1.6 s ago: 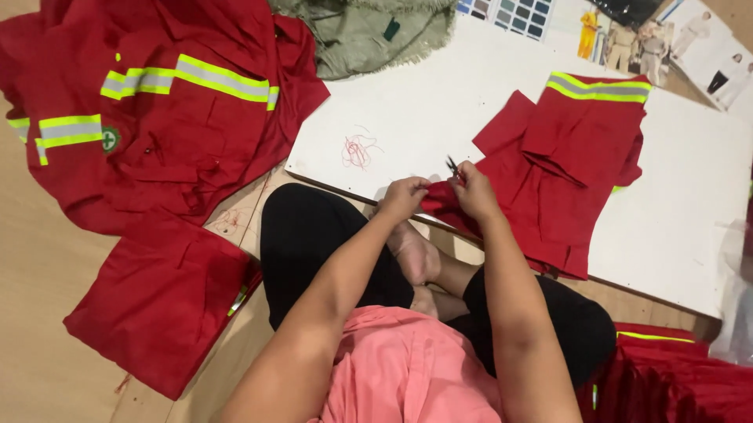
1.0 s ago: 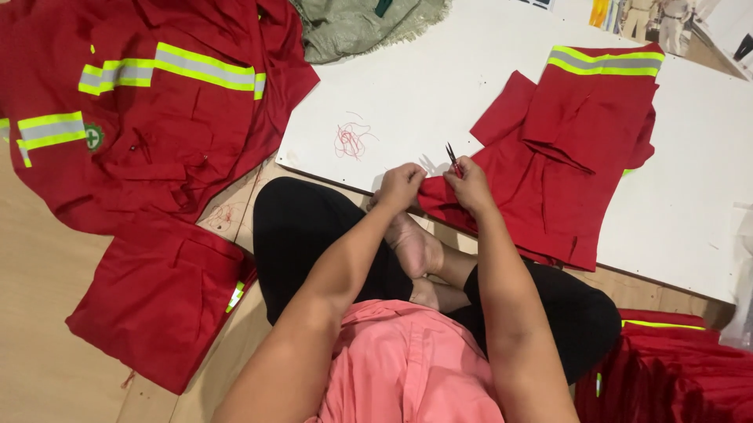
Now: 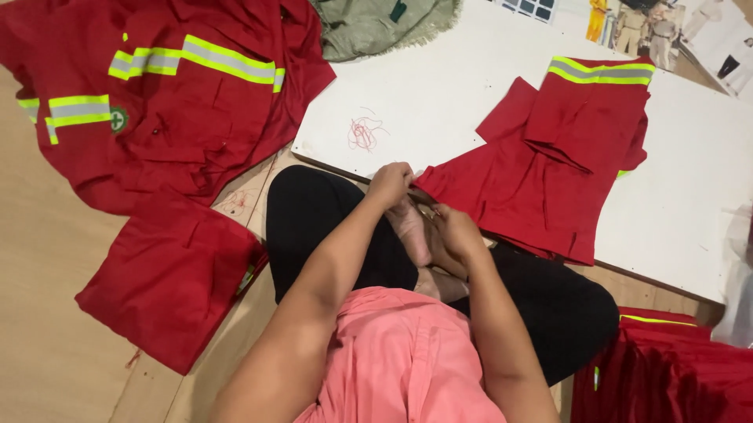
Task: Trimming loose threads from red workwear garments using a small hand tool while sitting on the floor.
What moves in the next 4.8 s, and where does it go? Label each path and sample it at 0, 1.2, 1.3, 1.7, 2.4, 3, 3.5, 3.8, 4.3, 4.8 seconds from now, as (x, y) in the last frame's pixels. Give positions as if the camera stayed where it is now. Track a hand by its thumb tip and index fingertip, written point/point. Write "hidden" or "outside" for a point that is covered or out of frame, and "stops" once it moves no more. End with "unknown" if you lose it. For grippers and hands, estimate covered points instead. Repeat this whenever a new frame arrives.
small black thread snips: (428, 210) (421, 184) (421, 183) (421, 185) (456, 189) (454, 223) (455, 200) (459, 196) (468, 191) (469, 209)
left hand: (411, 178)/(411, 182) (411, 173)/(411, 179) (411, 173)/(410, 178) (411, 172)/(410, 177) (415, 184)/(416, 184) (430, 179)/(431, 181) (436, 189)/(436, 191) (437, 191)/(437, 193) (444, 200)/(446, 202) (444, 208)/(447, 209)
right hand: (436, 219)/(434, 211) (426, 191)/(432, 195) (427, 192)/(434, 194) (425, 192)/(432, 196) (458, 199)/(462, 195) (460, 233)/(465, 225) (452, 209)/(462, 200) (461, 204)/(465, 200) (446, 210)/(465, 197) (466, 223)/(473, 212)

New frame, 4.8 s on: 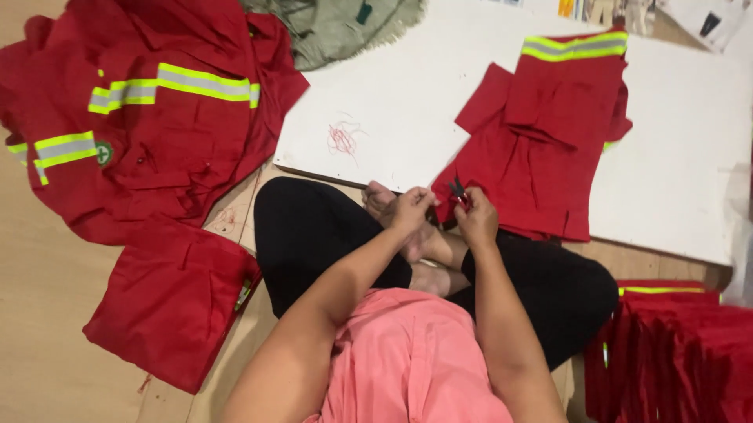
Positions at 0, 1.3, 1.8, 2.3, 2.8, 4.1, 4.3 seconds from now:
red work trousers with reflective stripe: (544, 141) (548, 141) (546, 142) (536, 140) (532, 136) (525, 148) (527, 150)
small black thread snips: (459, 192) (469, 208) (490, 208) (453, 197) (477, 192) (480, 199) (479, 198)
left hand: (434, 195)/(436, 196) (448, 202)/(450, 203) (389, 158)/(390, 164) (381, 182)/(386, 162) (360, 151)/(357, 147) (366, 159)/(349, 125) (355, 174)/(350, 140)
right hand: (458, 207)/(463, 194) (470, 216)/(474, 208) (480, 216)/(493, 199) (447, 206)/(457, 188) (474, 197)/(476, 190) (469, 205)/(469, 203) (468, 203)/(469, 200)

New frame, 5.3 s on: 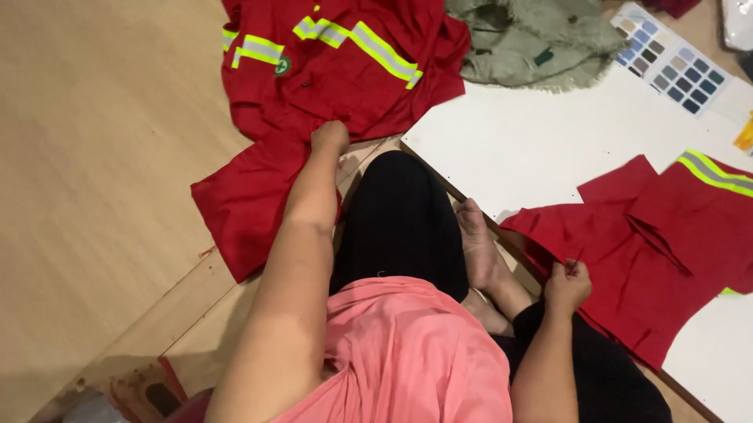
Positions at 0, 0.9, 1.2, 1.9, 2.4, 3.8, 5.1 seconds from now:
red work trousers with reflective stripe: (641, 244) (620, 238) (575, 217) (578, 216) (518, 203) (517, 195) (516, 195)
small black thread snips: (574, 266) (580, 284) (637, 319) (607, 303) (557, 272) (521, 260) (545, 276)
left hand: (342, 146)/(342, 140) (483, 192)/(492, 190) (464, 161)/(452, 139) (505, 248)/(481, 229) (425, 188)/(430, 173) (504, 254)/(504, 250) (501, 254)/(500, 253)
right hand: (558, 264)/(565, 260) (572, 281)/(572, 277) (626, 315)/(627, 312) (593, 299)/(596, 296) (555, 277)/(567, 263) (519, 255)/(521, 257) (538, 263)/(533, 267)

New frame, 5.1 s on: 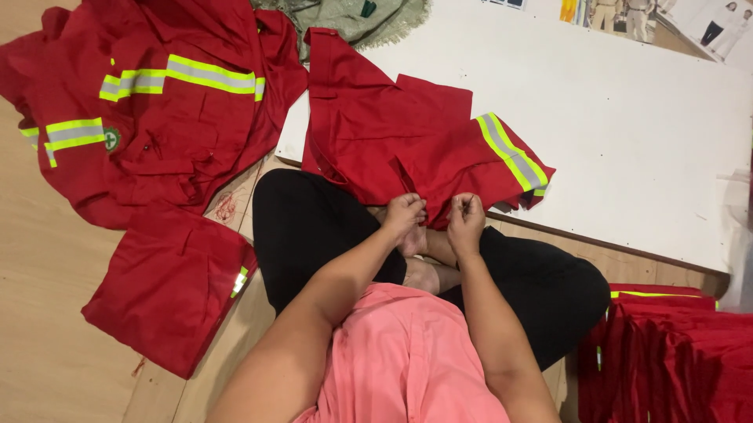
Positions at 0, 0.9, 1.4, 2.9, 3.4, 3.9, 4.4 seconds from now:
small black thread snips: (465, 207) (458, 201) (447, 195) (429, 193) (469, 193) (450, 205) (442, 211)
left hand: (425, 201)/(423, 200) (424, 178)/(421, 179) (426, 184)/(425, 164) (415, 184)/(414, 187) (393, 170)/(390, 173) (427, 194)/(424, 195) (432, 202)/(427, 197)
right hand: (455, 198)/(452, 203) (446, 205)/(454, 189) (437, 206)/(447, 187) (427, 205)/(434, 191) (463, 199)/(466, 187) (437, 205)/(443, 207) (442, 204)/(444, 206)

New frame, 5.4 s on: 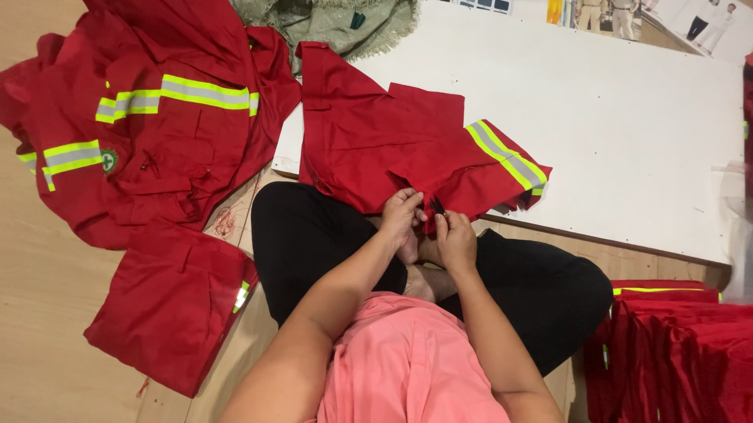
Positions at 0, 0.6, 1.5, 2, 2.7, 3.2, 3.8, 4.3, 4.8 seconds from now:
small black thread snips: (438, 208) (452, 210) (463, 177) (473, 189) (443, 204) (457, 199) (456, 197) (405, 185) hidden
left hand: (420, 194)/(417, 192) (420, 196)/(416, 193) (402, 199)/(399, 193) (400, 198)/(397, 193) (414, 167)/(410, 166) (413, 199)/(414, 192) (421, 213)/(420, 208) (416, 223)/(411, 224) (409, 188)/(412, 188)
right hand: (437, 218)/(442, 215) (448, 208)/(448, 208) (459, 184)/(463, 180) (471, 180)/(471, 183) (431, 207)/(437, 195) (444, 197)/(448, 199) (444, 197)/(450, 202) (400, 202)/(415, 189) (456, 192)/(462, 185)

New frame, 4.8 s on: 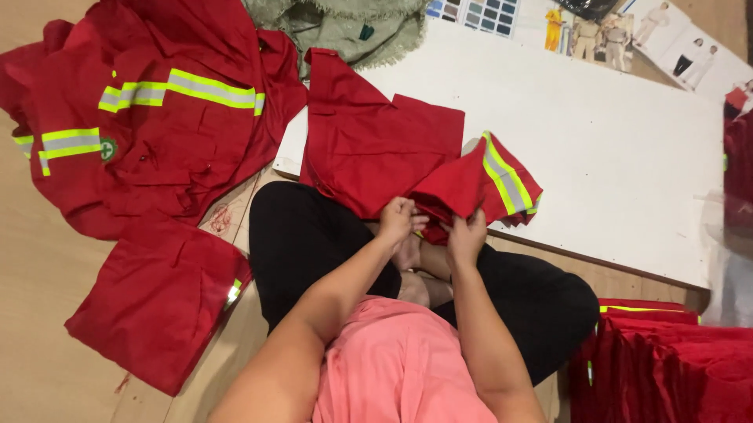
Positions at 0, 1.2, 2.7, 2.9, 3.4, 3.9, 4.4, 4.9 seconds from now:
red work trousers with reflective stripe: (409, 155) (411, 154) (410, 152) (408, 156) (411, 155) (409, 146) (419, 145) (494, 159)
small black thread snips: hidden (431, 224) (439, 228) (443, 222) (441, 214) (421, 185) (473, 196) (525, 207)
left hand: (411, 203)/(413, 203) (417, 216)/(414, 218) (389, 188)/(394, 194) (282, 139)/(275, 137) (300, 141)/(306, 143) (301, 143)/(306, 147) (317, 156)/(319, 159) (305, 142)/(304, 146)
right hand: (457, 210)/(463, 203) (430, 230)/(435, 231) (435, 232)/(440, 228) (433, 225)/(444, 217) (431, 219)/(443, 212) (405, 210)/(423, 179) (428, 204)/(437, 177) (475, 204)/(483, 191)

